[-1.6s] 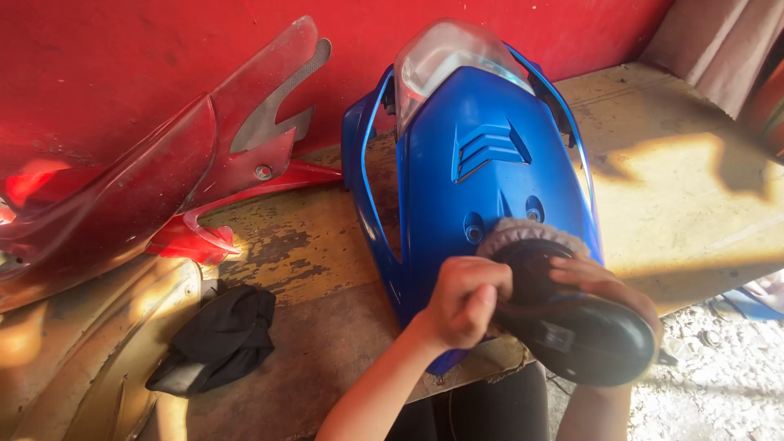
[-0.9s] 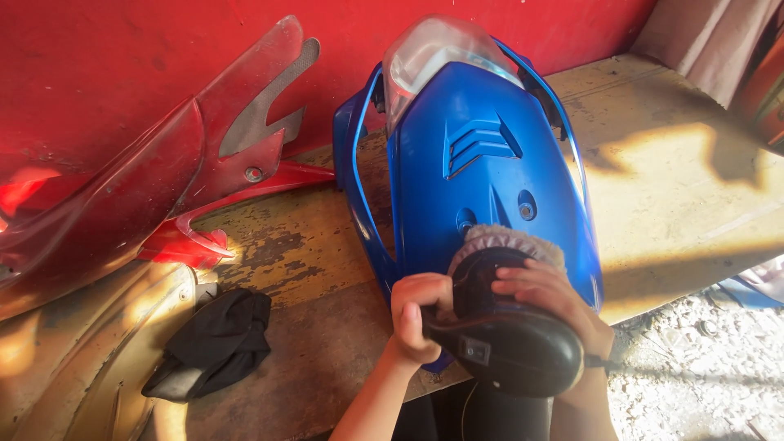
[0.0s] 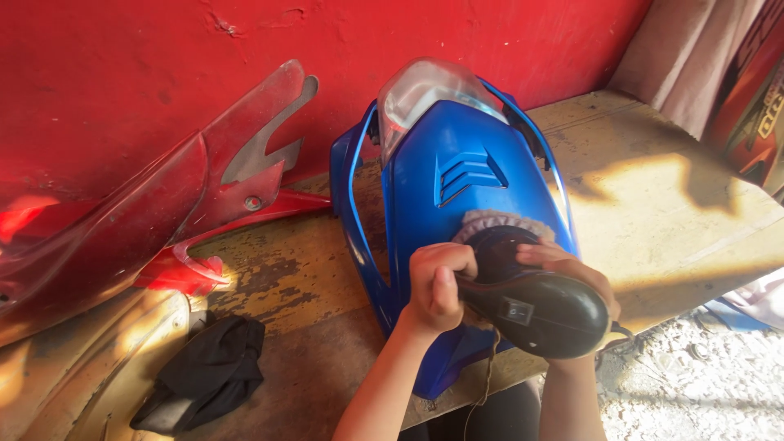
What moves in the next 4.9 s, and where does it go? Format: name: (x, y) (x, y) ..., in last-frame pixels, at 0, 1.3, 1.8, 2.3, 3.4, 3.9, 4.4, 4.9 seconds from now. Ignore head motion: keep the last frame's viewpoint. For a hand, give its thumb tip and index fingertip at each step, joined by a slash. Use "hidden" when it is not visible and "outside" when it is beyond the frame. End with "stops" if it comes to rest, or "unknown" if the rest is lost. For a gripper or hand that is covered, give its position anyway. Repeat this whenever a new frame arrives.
black electric polisher with wool pad: (527, 290) (556, 275) (556, 262) (560, 233) (523, 187) (527, 193) (519, 181) (508, 171)
left hand: (458, 267)/(464, 282) (512, 254)/(497, 264) (511, 241)/(494, 254) (507, 211)/(494, 229) (449, 141)/(454, 172) (458, 149)/(462, 174) (453, 135)/(455, 163) (447, 122)/(453, 149)
right hand: (539, 283)/(550, 264) (570, 275)/(592, 255) (570, 266)/(591, 247) (532, 249)/(591, 213) (493, 212)/(548, 144) (494, 214)/(552, 154) (488, 201)/(546, 140) (480, 193)/(544, 132)

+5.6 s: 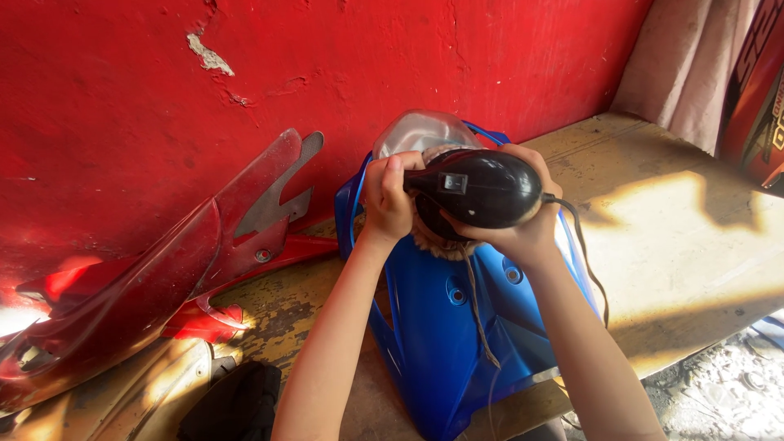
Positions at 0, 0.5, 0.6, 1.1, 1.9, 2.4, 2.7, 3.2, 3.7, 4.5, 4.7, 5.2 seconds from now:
black electric polisher with wool pad: (474, 196) (467, 175) (469, 180) (464, 154) (464, 138) (472, 120) (475, 104) (518, 104) (549, 113) (594, 154) (588, 150) (590, 163)
left hand: (399, 158)/(415, 185) (392, 135)/(417, 162) (394, 138)/(421, 164) (382, 110)/(421, 138) (381, 106)/(426, 123) (393, 85)/(429, 107) (400, 59)/(425, 100) (458, 47)/(461, 92) (501, 57)/(493, 100) (567, 96)/(548, 128) (554, 95)/(540, 128) (561, 109)/(546, 143)
right hand: (453, 221)/(498, 153) (443, 202)/(486, 136) (446, 208)/(489, 138) (441, 181)/(481, 111) (440, 165)/(477, 95) (449, 148)/(484, 83) (449, 129)/(487, 70) (489, 126)/(523, 79) (518, 135)/(557, 91) (565, 167)/(604, 132) (555, 167)/(593, 130) (559, 178)/(596, 142)

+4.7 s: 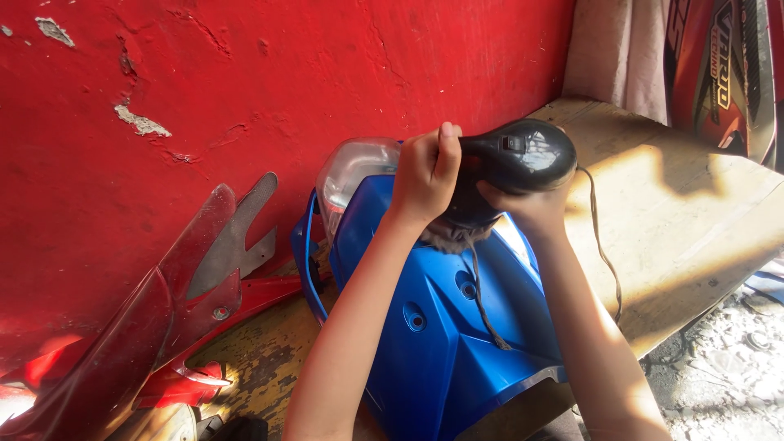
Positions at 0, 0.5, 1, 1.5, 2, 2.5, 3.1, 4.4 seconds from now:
black electric polisher with wool pad: (507, 170) (513, 183) (528, 206) (536, 217) (544, 228) (555, 236) (550, 255) (581, 316)
left hand: (454, 127)/(455, 156) (465, 138)/(465, 170) (487, 160)/(482, 190) (498, 171)/(490, 202) (513, 184)/(505, 210) (523, 193)/(511, 219) (515, 213)/(520, 228) (541, 299)/(521, 308)
right hand: (482, 189)/(513, 146) (491, 199)/(519, 157) (506, 222)/(534, 178) (515, 230)/(548, 188) (528, 241)/(555, 204) (529, 248)/(557, 213) (524, 269)/(570, 214) (549, 337)/(609, 290)

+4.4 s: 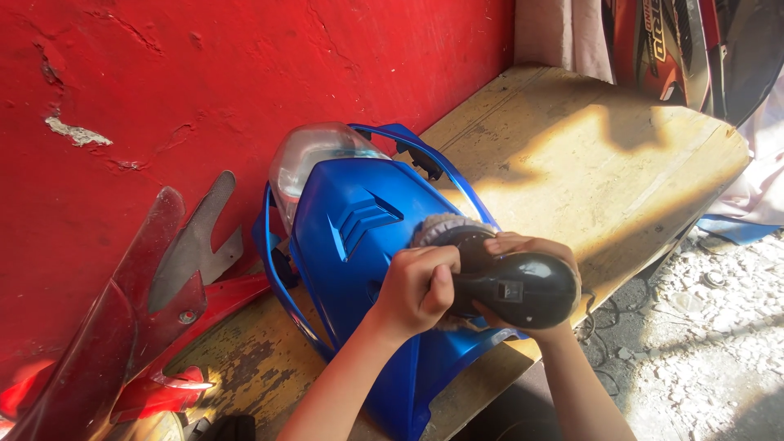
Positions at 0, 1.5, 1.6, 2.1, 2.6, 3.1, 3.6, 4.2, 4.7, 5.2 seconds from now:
black electric polisher with wool pad: (496, 277) (525, 258) (522, 246) (552, 258) (559, 261) (568, 263) (581, 270) (575, 260) (587, 269) (586, 282)
left hand: (450, 264)/(445, 276) (486, 228)/(480, 242) (483, 214)/(479, 228) (518, 223)/(511, 236) (533, 228)/(524, 240) (541, 228)/(539, 236) (556, 234)/(545, 245) (555, 225)/(550, 239) (575, 233)/(561, 253) (552, 241)/(547, 244)
right hand: (475, 301)/(521, 249) (500, 273)/(553, 226) (498, 263)/(546, 214) (524, 271)/(559, 231) (531, 275)/(577, 234) (542, 268)/(568, 238) (550, 273)/(584, 244) (551, 267)/(588, 236) (563, 276)/(604, 245) (570, 291)/(606, 255)

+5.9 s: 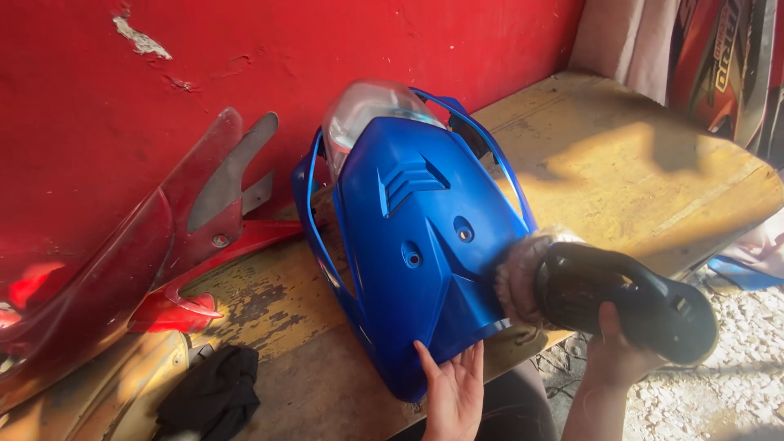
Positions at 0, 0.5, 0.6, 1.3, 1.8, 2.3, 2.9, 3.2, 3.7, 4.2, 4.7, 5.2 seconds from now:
black electric polisher with wool pad: (606, 294) (641, 331) (636, 332) (534, 315) (388, 262) (362, 265) (348, 260) (330, 256) (339, 272) (344, 301) (345, 319) (360, 331)
blue scooter front fairing with headlight: (416, 214) (467, 218) (461, 206) (384, 181) stops
left hand: (416, 346)/(457, 319) (411, 346)/(441, 339) (394, 323)/(419, 323) (291, 286)/(313, 288) (312, 256)/(348, 268) (296, 258)/(325, 267) (283, 251)/(313, 269) (262, 246)/(290, 265) (267, 260)/(298, 278) (279, 297)/(307, 311) (278, 317)/(311, 329) (300, 332)/(329, 341)
right hand: (604, 307)/(659, 291) (660, 359)/(701, 324) (649, 360)/(709, 329) (527, 329)/(602, 289) (382, 271)/(396, 244) (363, 268)/(373, 249) (345, 270)/(354, 243) (321, 263)/(324, 239) (336, 278)/(340, 256) (345, 303)/(352, 288) (344, 325)/(351, 307) (359, 338)/(366, 320)

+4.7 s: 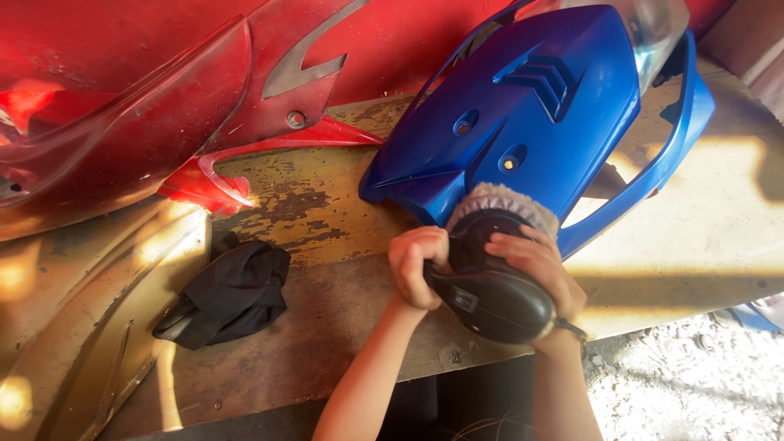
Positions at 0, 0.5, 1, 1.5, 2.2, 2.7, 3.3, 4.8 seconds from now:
black electric polisher with wool pad: (496, 272) (501, 290) (511, 308) (521, 311) (596, 311) (620, 298) (628, 247) (656, 224)
left hand: (417, 247)/(429, 270) (424, 269)/(436, 288) (447, 292)/(447, 307) (461, 290)/(457, 310) (555, 287)/(533, 303) (582, 265)/(555, 285) (571, 196)/(552, 226) (615, 162)/(597, 196)
right hand: (489, 278)/(511, 261) (505, 298)/(519, 280) (520, 317)/(533, 296) (529, 327)/(545, 302) (611, 316)/(617, 308) (633, 306)/(653, 292) (591, 261)/(656, 232) (596, 237)/(703, 206)

